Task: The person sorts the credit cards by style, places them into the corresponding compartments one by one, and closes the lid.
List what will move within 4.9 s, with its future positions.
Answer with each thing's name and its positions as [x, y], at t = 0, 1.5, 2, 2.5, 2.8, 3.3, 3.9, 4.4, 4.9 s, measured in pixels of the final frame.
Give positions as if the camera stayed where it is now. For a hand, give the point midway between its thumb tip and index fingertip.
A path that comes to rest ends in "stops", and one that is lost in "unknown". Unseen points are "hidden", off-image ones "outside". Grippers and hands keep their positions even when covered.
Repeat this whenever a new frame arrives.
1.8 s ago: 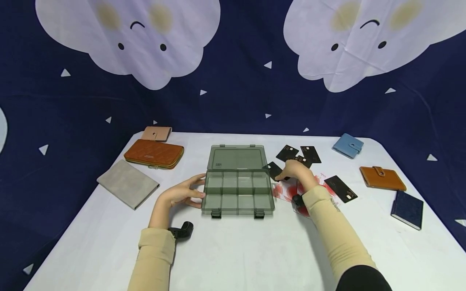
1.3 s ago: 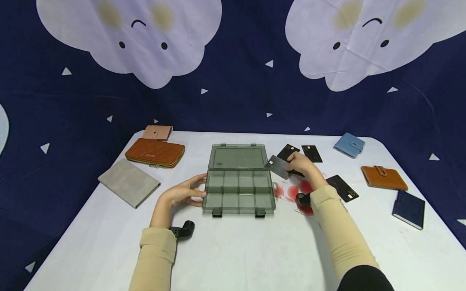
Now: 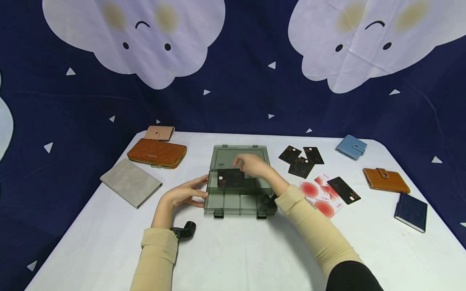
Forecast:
black credit card: [231, 178] [223, 186] stops
black credit card: [290, 154] [292, 151] [285, 158] [285, 159] [280, 150] [255, 168] [253, 183] stops
right hand: [241, 168] [280, 157] [287, 161] [293, 161] [289, 151] [264, 162] [260, 179] [261, 181] [285, 161]

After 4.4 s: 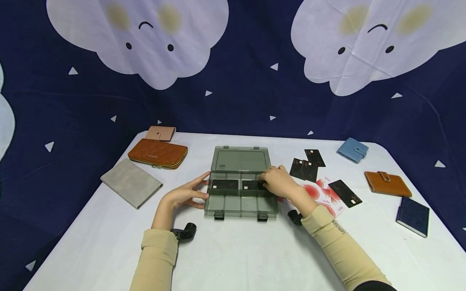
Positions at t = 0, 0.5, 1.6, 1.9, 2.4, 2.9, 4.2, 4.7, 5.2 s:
black credit card: [309, 171] hidden [300, 163] [293, 156] [258, 155] [230, 173] [225, 186] stops
right hand: [262, 183] [286, 163] [307, 166] [299, 157] [267, 153] [241, 167] [236, 176] [288, 161] [304, 165]

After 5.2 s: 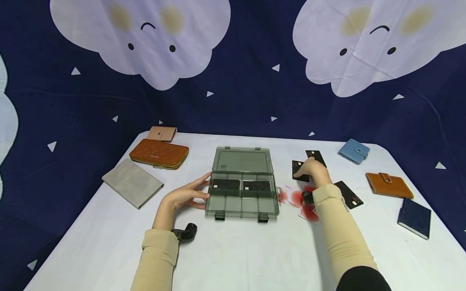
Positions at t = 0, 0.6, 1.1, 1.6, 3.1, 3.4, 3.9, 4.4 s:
black credit card: [300, 171] [299, 169] [298, 168] hidden [257, 188] stops

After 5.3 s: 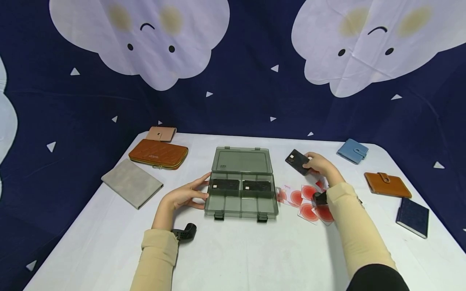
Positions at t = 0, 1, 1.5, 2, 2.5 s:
black credit card: [299, 162] [237, 168] [227, 184] stops
right hand: [303, 163] [246, 165] [238, 175] [234, 181] [262, 171]

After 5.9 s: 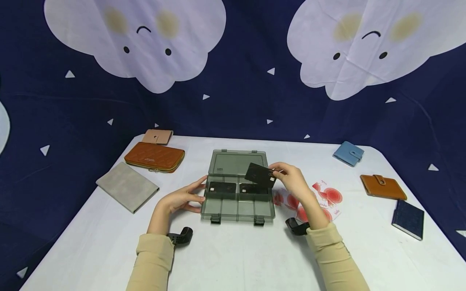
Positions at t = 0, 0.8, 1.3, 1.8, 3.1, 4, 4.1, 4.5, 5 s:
black credit card: [261, 175] [255, 179] [254, 187] [254, 187] [251, 191] stops
red and white card: [308, 195] [308, 195] [308, 195] [308, 195] [306, 195] [270, 179] [259, 181] [232, 199] [220, 207]
right hand: [272, 170] [252, 166] [242, 181] [244, 182] [312, 198] [272, 165] [261, 171] [238, 192] [231, 203]

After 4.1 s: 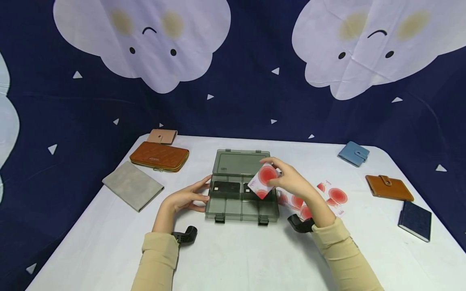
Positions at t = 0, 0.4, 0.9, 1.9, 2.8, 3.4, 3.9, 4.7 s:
red and white card: [263, 181] [236, 199] [224, 207] stops
red and white card: [282, 197] [282, 197] [282, 197] [282, 197] [293, 187] [285, 173] [261, 196] [260, 208]
right hand: [265, 171] [242, 191] [235, 203] [284, 185] [293, 184] [287, 168] [261, 189] [260, 203]

